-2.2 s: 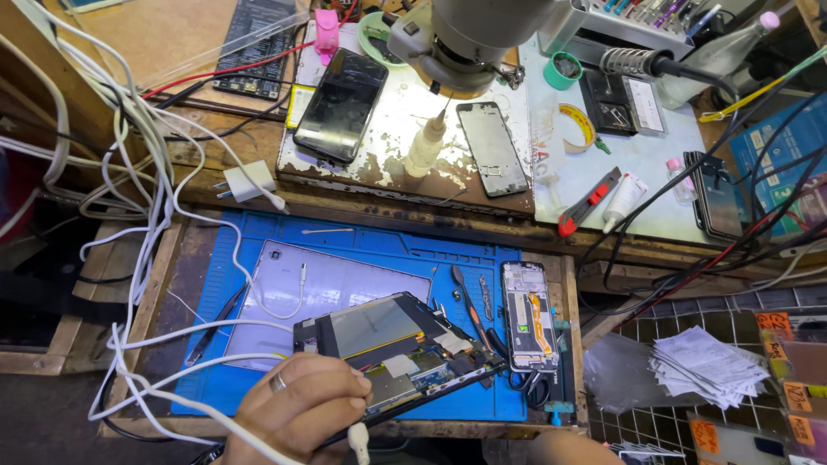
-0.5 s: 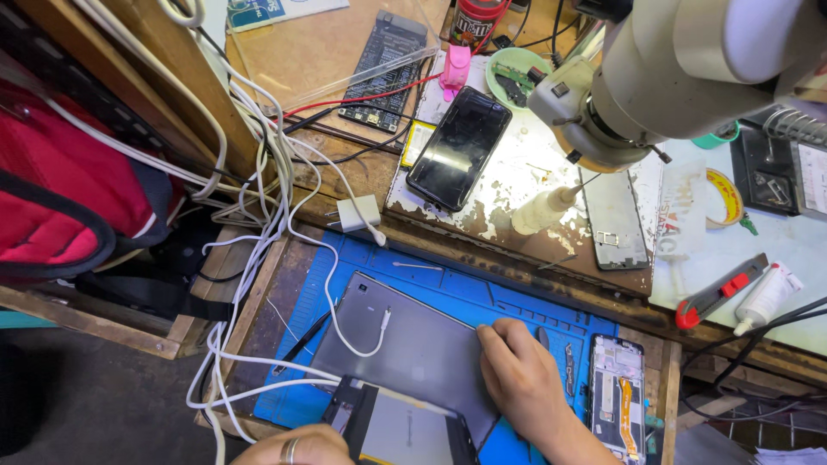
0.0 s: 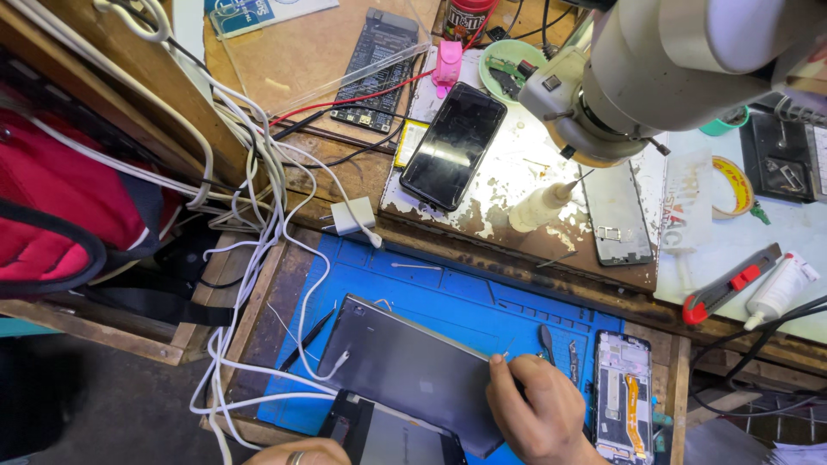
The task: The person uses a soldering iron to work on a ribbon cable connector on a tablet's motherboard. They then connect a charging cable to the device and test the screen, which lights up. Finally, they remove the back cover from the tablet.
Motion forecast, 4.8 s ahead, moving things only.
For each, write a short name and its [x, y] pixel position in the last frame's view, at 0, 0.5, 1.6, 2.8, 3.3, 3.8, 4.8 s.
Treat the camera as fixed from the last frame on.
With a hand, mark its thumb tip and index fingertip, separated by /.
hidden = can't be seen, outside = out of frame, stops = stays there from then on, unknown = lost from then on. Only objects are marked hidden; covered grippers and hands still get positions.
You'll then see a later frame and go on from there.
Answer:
opened black tablet: [394, 439] [400, 439] outside [399, 437] [413, 448] [402, 394] [342, 319]
gray tablet back cover: [413, 372] [438, 356] [488, 329] [523, 343] [537, 353] [530, 364] [519, 410]
white charging cable: [220, 439] [224, 439] outside outside [269, 451] [281, 368] [215, 298]
left hand: outside outside outside outside/[330, 434] [360, 456]/[346, 433] [355, 410]/[342, 387] [287, 344]/[261, 344]
right hand: [500, 368]/[496, 357] [529, 362]/[526, 349] [588, 338]/[591, 324] [633, 356]/[626, 340] [639, 389]/[633, 368] [625, 403]/[620, 381] [605, 417]/[596, 397]

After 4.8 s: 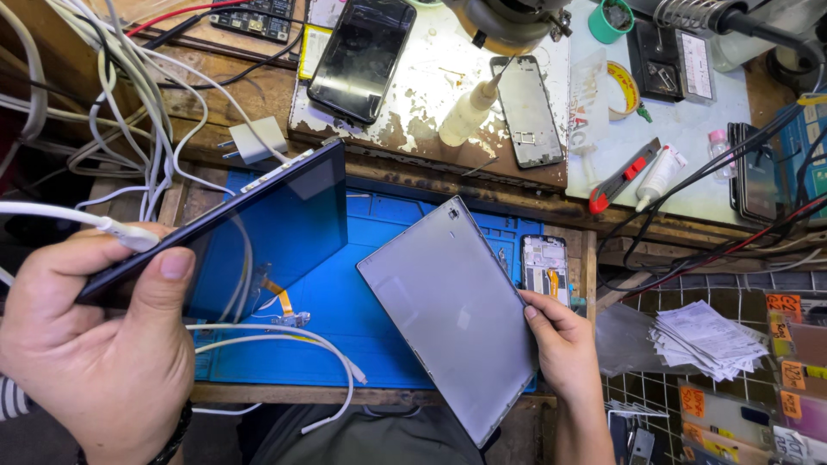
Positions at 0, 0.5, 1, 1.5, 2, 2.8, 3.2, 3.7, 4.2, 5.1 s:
opened black tablet: [246, 232] [248, 232] [242, 235] [243, 233] [261, 235] [281, 296] [265, 285] [279, 283] [281, 274] [272, 273]
gray tablet back cover: [452, 316] [433, 331] [412, 332] [405, 332] [412, 338] stops
white charging cable: [58, 213] [73, 212] [85, 207] [48, 201] [42, 239] [102, 353] [74, 345] [105, 332] [111, 316] [88, 321]
left hand: [178, 265]/[141, 267] [185, 263]/[142, 263] [174, 253]/[136, 244] [188, 266]/[132, 252] [193, 295]/[164, 271] [237, 345]/[207, 317] [224, 336]/[190, 318] [237, 333]/[202, 311] [241, 320]/[205, 302] [229, 322]/[186, 302]
right hand: [528, 309]/[519, 295] [514, 325]/[506, 307] [489, 345]/[485, 322] [465, 354]/[466, 328] [361, 368]/[350, 330] [356, 360]/[352, 328] [360, 357]/[354, 336] [375, 351]/[368, 328] [371, 373]/[358, 336] [394, 366]/[376, 353]

